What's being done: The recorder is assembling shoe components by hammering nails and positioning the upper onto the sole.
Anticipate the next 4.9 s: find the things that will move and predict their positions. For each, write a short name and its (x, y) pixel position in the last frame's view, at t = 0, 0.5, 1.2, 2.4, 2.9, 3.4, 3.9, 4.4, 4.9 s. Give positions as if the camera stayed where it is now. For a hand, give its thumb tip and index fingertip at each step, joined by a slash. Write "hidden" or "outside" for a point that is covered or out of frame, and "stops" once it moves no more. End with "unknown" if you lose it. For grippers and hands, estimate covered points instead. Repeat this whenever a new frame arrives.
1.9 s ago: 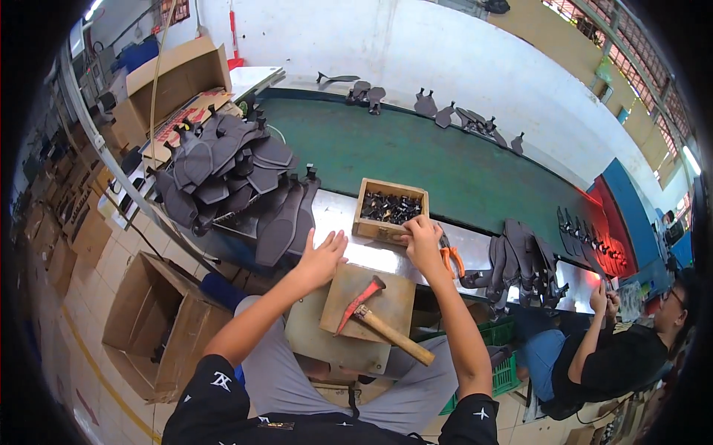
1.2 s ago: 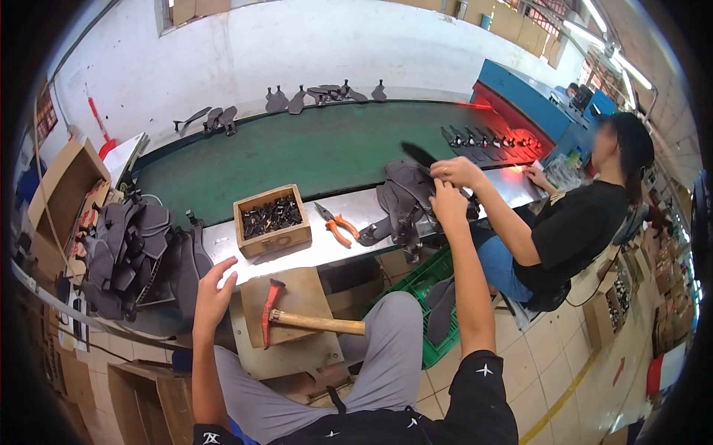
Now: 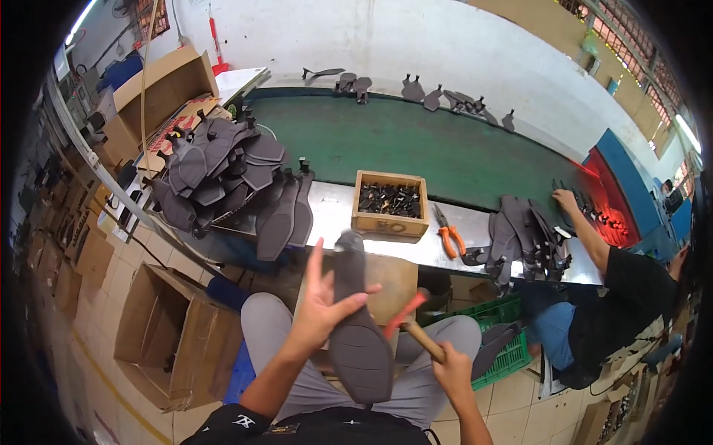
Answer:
red-headed hammer with wooden handle: (417, 330) (464, 373) (477, 337) (434, 280) (384, 274) (413, 281) (420, 296) (422, 285) (380, 304)
dark gray heeled shoe sole: (356, 323) (366, 318) (366, 318) (367, 322) (368, 329) (369, 328) (371, 329) (371, 331) (361, 404)
small black heel tip: hidden hidden hidden (391, 290) (362, 277) (372, 275) (375, 275) (369, 280) (381, 356)
left hand: (364, 295)/(330, 240) (386, 243)/(376, 215) (409, 234)/(409, 216) (381, 277)/(377, 265) (372, 287)/(370, 272) (376, 283)/(377, 273) (377, 294)/(359, 246) (370, 293)/(373, 274) (379, 376)/(372, 383)
right hand: (430, 356)/(436, 345) (445, 373)/(444, 378) (449, 332)/(447, 322) (396, 297)/(397, 290) (383, 286)/(382, 274) (404, 303)/(405, 288) (408, 318)/(417, 290) (412, 310)/(414, 290) (386, 339)/(379, 314)

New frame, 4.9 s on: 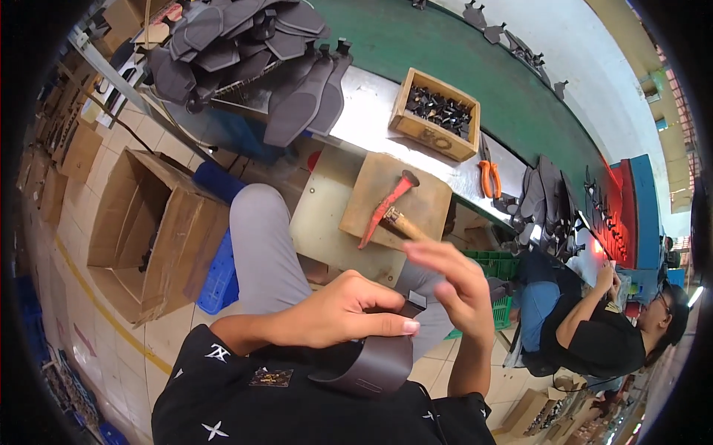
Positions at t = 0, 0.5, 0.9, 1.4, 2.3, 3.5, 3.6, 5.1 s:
red-headed hammer with wooden handle: (399, 221) (399, 221) (399, 221) (399, 221) (422, 266) (540, 283) (544, 283) (426, 172)
dark gray heeled shoe sole: (381, 358) (367, 398) (416, 320) (325, 110) (345, 111) stops
dark gray heeled shoe sole: hidden hidden hidden hidden (384, 262) (459, 275) (459, 275) (383, 242)
small black heel tip: (416, 300) (429, 377) hidden hidden hidden hidden hidden hidden
small black heel tip: hidden hidden hidden hidden hidden (496, 223) (496, 234) (408, 179)
left hand: (412, 329)/(394, 331) (412, 399)/(405, 403) (389, 329)/(411, 304) (332, 95)/(324, 62) (417, 184)/(418, 161) (477, 217)/(487, 206) (474, 237)/(487, 226) (409, 194)/(410, 176)
right hand: (419, 278)/(417, 244) (427, 400)/(422, 360) (479, 287)/(480, 286) (522, 224)/(540, 219) (432, 293)/(449, 275) (512, 274)/(501, 257) (515, 274)/(502, 253) (421, 191)/(424, 178)

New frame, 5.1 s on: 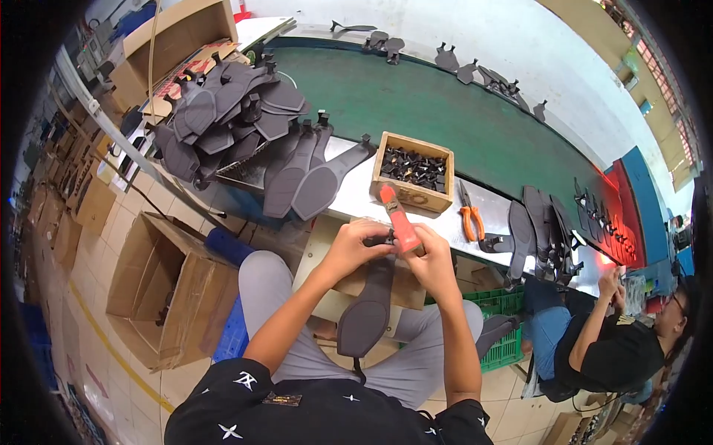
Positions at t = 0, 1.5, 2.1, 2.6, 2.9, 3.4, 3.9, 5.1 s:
red-headed hammer with wooden handle: (403, 228) (500, 285) (432, 279) (382, 281) (388, 287) stops
dark gray heeled shoe sole: (371, 296) (369, 300) (368, 312) (350, 391) (336, 413) (318, 431) (316, 426) (343, 444)
small black heel tip: (388, 237) (389, 240) (388, 285) (385, 339) (396, 381) (392, 425) (386, 399) hidden
left hand: (391, 250)/(390, 234) (391, 261)/(383, 201) (388, 266)/(393, 245) (379, 362)/(373, 365) (380, 402)/(384, 408) (362, 434)/(369, 434) (356, 419)/(347, 410) (368, 416)/(368, 411)
right hand: (399, 246)/(401, 235) (460, 319)/(466, 292) (425, 309)/(430, 289) (398, 301)/(399, 280) (394, 389)/(386, 362) (387, 439)/(385, 408) (370, 419)/(364, 375) (373, 402)/(357, 386)

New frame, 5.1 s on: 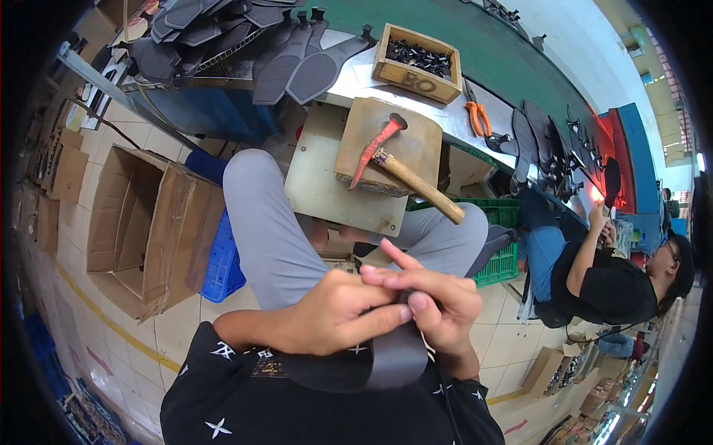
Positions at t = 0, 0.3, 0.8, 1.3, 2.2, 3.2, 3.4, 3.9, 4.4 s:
red-headed hammer with wooden handle: (399, 170) (399, 170) (399, 170) (399, 170) (399, 170) (473, 269) (497, 247) (535, 175) (538, 175)
dark gray heeled shoe sole: (384, 358) (386, 368) (381, 355) (365, 219) (339, 56) stops
dark gray heeled shoe sole: hidden hidden hidden (546, 139) (415, 88) (398, 151) stops
small black heel tip: hidden hidden hidden hidden hidden hidden (413, 48) (474, 151) (470, 173)
left hand: (402, 318)/(399, 313) (400, 325)/(397, 315) (407, 318)/(390, 324) (345, 227)/(353, 206) (411, 108)/(406, 64) (384, 54)/(386, 51) (410, 54)/(405, 44) (464, 156)/(424, 144) (443, 191)/(416, 196)
right hand: (410, 296)/(389, 275) (399, 302)/(385, 282) (408, 302)/(388, 275) (482, 204)/(487, 181) (508, 147)/(475, 127) (453, 269)/(448, 278) (476, 239)/(467, 238) (486, 163)/(477, 147) (475, 189)/(471, 166)

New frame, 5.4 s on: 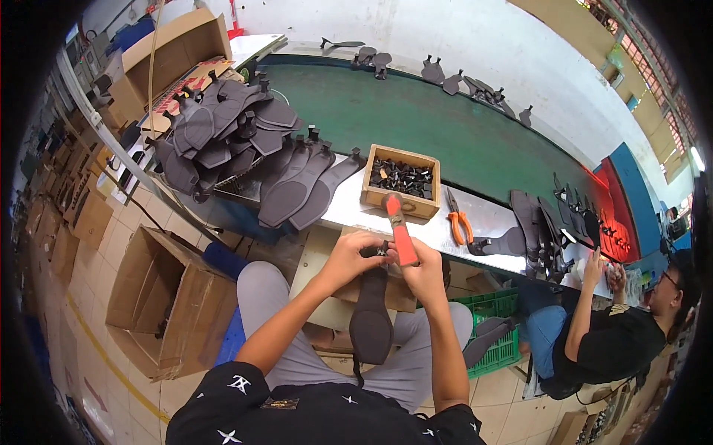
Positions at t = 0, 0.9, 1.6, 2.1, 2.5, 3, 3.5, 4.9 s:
red-headed hammer with wooden handle: (402, 238) (386, 250) (411, 272) (415, 275) (403, 275) (371, 283) (371, 283) (428, 285)
dark gray heeled shoe sole: (371, 308) (372, 308) (373, 308) (374, 312) (371, 312) (353, 384) (329, 408) (388, 309)
small black heel tip: (383, 248) hidden (386, 250) (384, 271) (382, 294) (378, 330) (398, 388) (388, 257)
left hand: (385, 260)/(384, 244) (383, 260)/(380, 248) (383, 257)/(386, 247) (389, 277)/(368, 212) (382, 271)/(384, 241) (376, 351)/(353, 352) (376, 410)/(384, 408) (385, 278)/(383, 244)
right hand: (393, 257)/(395, 246) (397, 264)/(399, 253) (413, 295)/(419, 270) (406, 298)/(416, 273) (408, 296)/(416, 270) (393, 298)/(387, 270) (393, 400)/(383, 375) (420, 313)/(429, 306)

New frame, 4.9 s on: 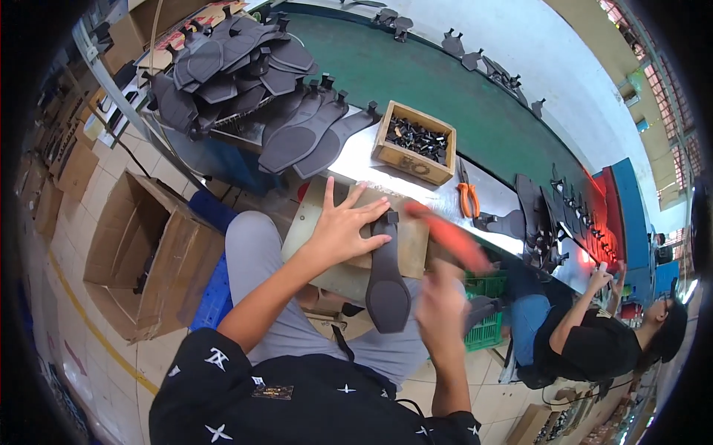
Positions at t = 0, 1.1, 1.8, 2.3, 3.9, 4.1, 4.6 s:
red-headed hammer with wooden handle: (441, 251) (382, 250) (382, 250) (382, 250) hidden (384, 268) (437, 353)
dark gray heeled shoe sole: (387, 274) (394, 380) (428, 420) (350, 380) (330, 145) stops
dark gray heeled shoe sole: (504, 225) (504, 225) (504, 225) (504, 225) (391, 226) (360, 252) (358, 244)
small black heel tip: (392, 218) (410, 329) (455, 387) (439, 409) hidden hidden hidden
left hand: (386, 241)/(387, 204) (402, 355)/(382, 357) (442, 407)/(437, 408) (412, 422)/(410, 435) (419, 248)/(427, 169) (384, 207)/(390, 174) (403, 125)/(409, 121)
right hand: (430, 280)/(439, 274) (437, 368)/(411, 357) (464, 400)/(447, 367) (432, 426)/(428, 393) (432, 246)/(475, 210) (407, 297)/(419, 271) (412, 350)/(410, 340)

